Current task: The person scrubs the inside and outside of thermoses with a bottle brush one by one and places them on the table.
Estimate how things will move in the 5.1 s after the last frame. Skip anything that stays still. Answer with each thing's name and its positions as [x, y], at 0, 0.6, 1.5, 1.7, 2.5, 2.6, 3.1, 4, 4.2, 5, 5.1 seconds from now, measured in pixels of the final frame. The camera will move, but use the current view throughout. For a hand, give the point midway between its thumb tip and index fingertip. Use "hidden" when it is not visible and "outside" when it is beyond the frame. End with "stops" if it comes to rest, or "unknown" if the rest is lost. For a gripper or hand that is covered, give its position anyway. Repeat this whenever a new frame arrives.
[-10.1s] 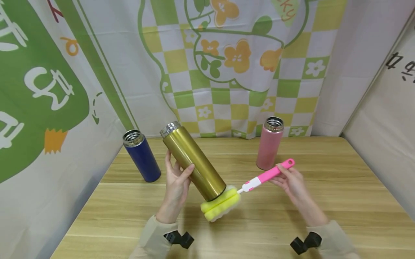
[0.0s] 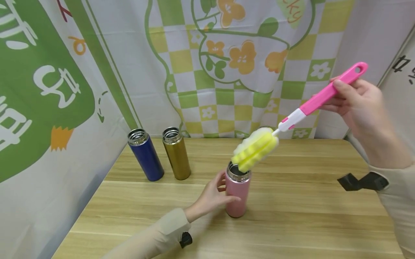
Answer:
pink-handled sponge bottle brush: [294, 119] [276, 117] [256, 125] [254, 129] [244, 140] [243, 141] [240, 149] [236, 173] [237, 173] [243, 170] [244, 170]
right hand: [323, 83] [296, 76] [262, 83] [258, 88] [236, 102] [235, 103] [230, 114] [224, 148] [227, 148] [238, 145] [242, 145]

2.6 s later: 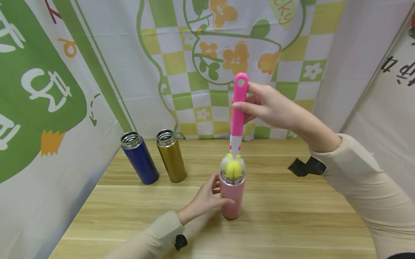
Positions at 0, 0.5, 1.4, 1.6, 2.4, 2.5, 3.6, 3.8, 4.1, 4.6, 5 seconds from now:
pink thermos: [231, 194] [232, 194] [232, 193] [232, 192] [233, 192] [232, 192] [220, 187] [218, 189] [215, 190] stops
pink-handled sponge bottle brush: [236, 143] [234, 151] [230, 175] [231, 175] [238, 172] [238, 172] [251, 175] [251, 178] [257, 177] [266, 175] [273, 175]
left hand: [224, 184] [223, 184] [224, 185] [224, 185] [226, 185] [226, 185] [217, 186] [216, 188] [214, 189] [214, 189] [211, 192]
right hand: [228, 105] [223, 116] [218, 150] [220, 149] [232, 147] [236, 147] [274, 159] [276, 161] [286, 161] [296, 159] [303, 159]

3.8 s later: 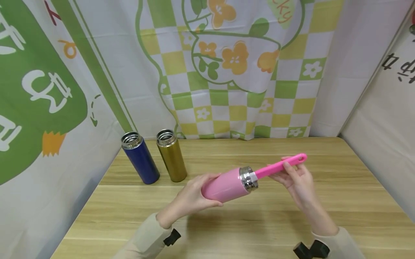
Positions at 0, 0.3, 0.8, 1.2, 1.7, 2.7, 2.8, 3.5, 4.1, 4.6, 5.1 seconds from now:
pink thermos: [218, 189] [215, 189] [216, 190] [213, 191] [211, 193] [207, 191] [207, 191] [208, 190] [211, 191] stops
pink-handled sponge bottle brush: [250, 177] [257, 176] [266, 174] [273, 174] [279, 173] [278, 170] [277, 170] [270, 172] [262, 175] [253, 178] [259, 176]
left hand: [216, 188] [214, 188] [214, 189] [211, 191] [209, 193] [206, 190] [206, 190] [208, 190] stops
right hand: [276, 160] [285, 160] [295, 158] [303, 157] [310, 157] [309, 154] [307, 154] [298, 155] [288, 158] [279, 160] [286, 157]

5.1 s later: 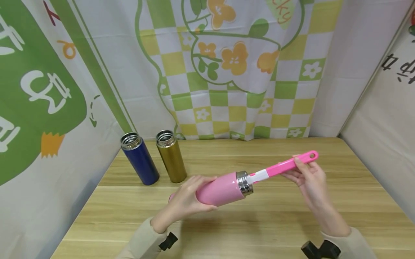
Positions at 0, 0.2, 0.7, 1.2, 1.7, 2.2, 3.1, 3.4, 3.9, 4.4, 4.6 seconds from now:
pink thermos: [212, 192] [212, 193] [210, 194] [208, 196] [205, 197] [204, 196] [207, 196] [208, 196] [215, 197] [210, 197] [209, 198]
pink-handled sponge bottle brush: [259, 176] [261, 176] [268, 174] [275, 174] [279, 173] [276, 174] [267, 176] [262, 177] [247, 184] [254, 182] [255, 182]
left hand: [211, 192] [211, 192] [209, 194] [207, 196] [204, 197] [205, 197] [207, 196] [208, 196] [214, 197] [209, 197] [208, 198]
right hand: [286, 158] [289, 159] [298, 156] [306, 155] [310, 155] [306, 155] [295, 158] [288, 160] [270, 166] [281, 165] [283, 164]

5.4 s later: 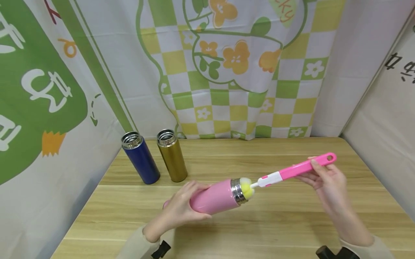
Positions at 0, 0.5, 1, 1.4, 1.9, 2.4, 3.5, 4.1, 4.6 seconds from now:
pink thermos: [206, 199] [207, 201] [205, 202] [207, 200] [208, 198] [208, 198] [218, 199] [210, 199] [207, 200]
pink-handled sponge bottle brush: [271, 179] [276, 179] [282, 179] [280, 178] [274, 179] [267, 180] [247, 189] [259, 184] [266, 182]
left hand: [206, 199] [205, 202] [204, 202] [206, 201] [208, 199] [207, 198] [217, 199] [208, 200] [206, 202]
right hand: [301, 160] [308, 160] [313, 159] [312, 160] [304, 162] [295, 163] [268, 171] [288, 164] [296, 163]

